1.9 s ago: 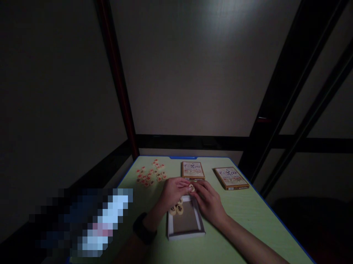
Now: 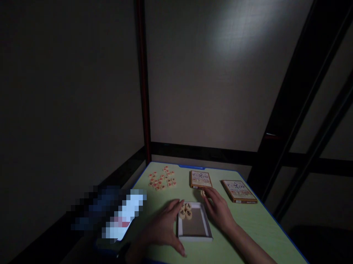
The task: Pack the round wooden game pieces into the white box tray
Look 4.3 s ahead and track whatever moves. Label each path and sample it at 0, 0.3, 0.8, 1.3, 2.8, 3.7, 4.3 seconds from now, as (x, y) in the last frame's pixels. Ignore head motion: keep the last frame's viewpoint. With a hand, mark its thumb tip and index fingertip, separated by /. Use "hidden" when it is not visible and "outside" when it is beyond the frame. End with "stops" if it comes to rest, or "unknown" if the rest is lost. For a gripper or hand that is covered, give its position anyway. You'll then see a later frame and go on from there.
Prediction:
white box tray: (194, 221) (198, 216) (198, 213) stops
round wooden piece with black character: (202, 193) (205, 192) (194, 208) (189, 214) (189, 214) hidden hidden
left hand: (184, 255)/(185, 200) (191, 242)/(187, 195) (186, 190)/(187, 190) (186, 193)/(189, 199) (185, 194)/(189, 202) (190, 202)/(189, 201) (182, 195)/(183, 199)
right hand: (204, 196)/(201, 189) (206, 194)/(203, 187) (195, 211)/(189, 206) (192, 218)/(186, 212) (195, 221)/(191, 214) (172, 176)/(169, 178) (157, 176)/(151, 175)

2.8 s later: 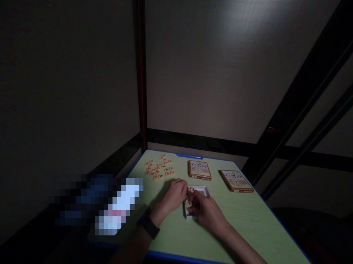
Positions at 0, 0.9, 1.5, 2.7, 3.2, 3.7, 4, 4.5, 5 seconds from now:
round wooden piece with black character: hidden hidden hidden (189, 174) (198, 178) (201, 178) (202, 179) (192, 174) (188, 176)
round wooden piece with red character: hidden hidden hidden hidden hidden hidden (180, 169) (180, 175) (186, 176)
left hand: (185, 184)/(188, 192) (190, 193)/(190, 192) (184, 187)/(184, 191) (162, 173)/(165, 169) (170, 171)/(169, 169) (170, 167)/(171, 166) (179, 171)/(182, 171) (179, 178)/(183, 175) (191, 180)/(188, 171)
right hand: (194, 211)/(191, 204) (170, 165)/(167, 168) (154, 165)/(148, 164) (193, 177)/(185, 175) (199, 180)/(193, 175) (204, 181)/(199, 176) (203, 181)/(198, 177) (192, 178)/(189, 174) (189, 178)/(184, 175)

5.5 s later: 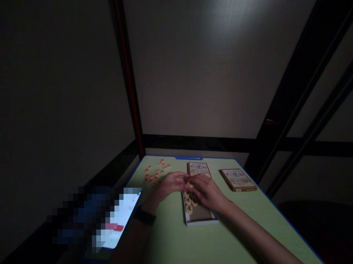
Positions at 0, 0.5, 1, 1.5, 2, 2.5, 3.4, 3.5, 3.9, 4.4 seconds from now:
round wooden piece with black character: (189, 186) (200, 210) (199, 208) (196, 211) stops
round wooden piece with red character: (188, 188) (200, 213) (199, 212) hidden hidden hidden hidden hidden hidden hidden
left hand: (189, 189)/(189, 179) (187, 183)/(182, 190) (188, 190)/(185, 196) (188, 191)/(186, 196) (187, 189)/(186, 195) (155, 174)/(157, 172) (150, 175)/(153, 173) (152, 175)/(155, 172) (150, 174)/(153, 172) (153, 167)/(155, 165)
right hand: (189, 189)/(185, 184) (204, 215)/(196, 208) (203, 215)/(196, 206) (200, 217)/(199, 212) (202, 216)/(200, 212) (192, 175)/(188, 177) (171, 173)/(168, 174) (171, 175)/(168, 175) (172, 173)/(168, 174) (166, 172)/(162, 172)

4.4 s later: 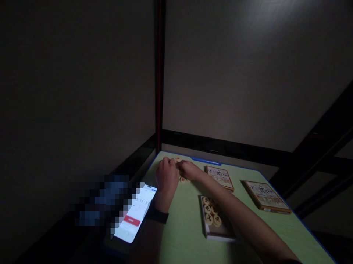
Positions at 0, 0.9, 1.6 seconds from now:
round wooden piece with dark character: (178, 166) (210, 177) (213, 183)
left hand: (172, 165)/(173, 163) (208, 176)/(207, 175) (210, 182)/(208, 183)
right hand: (182, 171)/(178, 170) (210, 182)/(211, 170) (212, 187)/(210, 179)

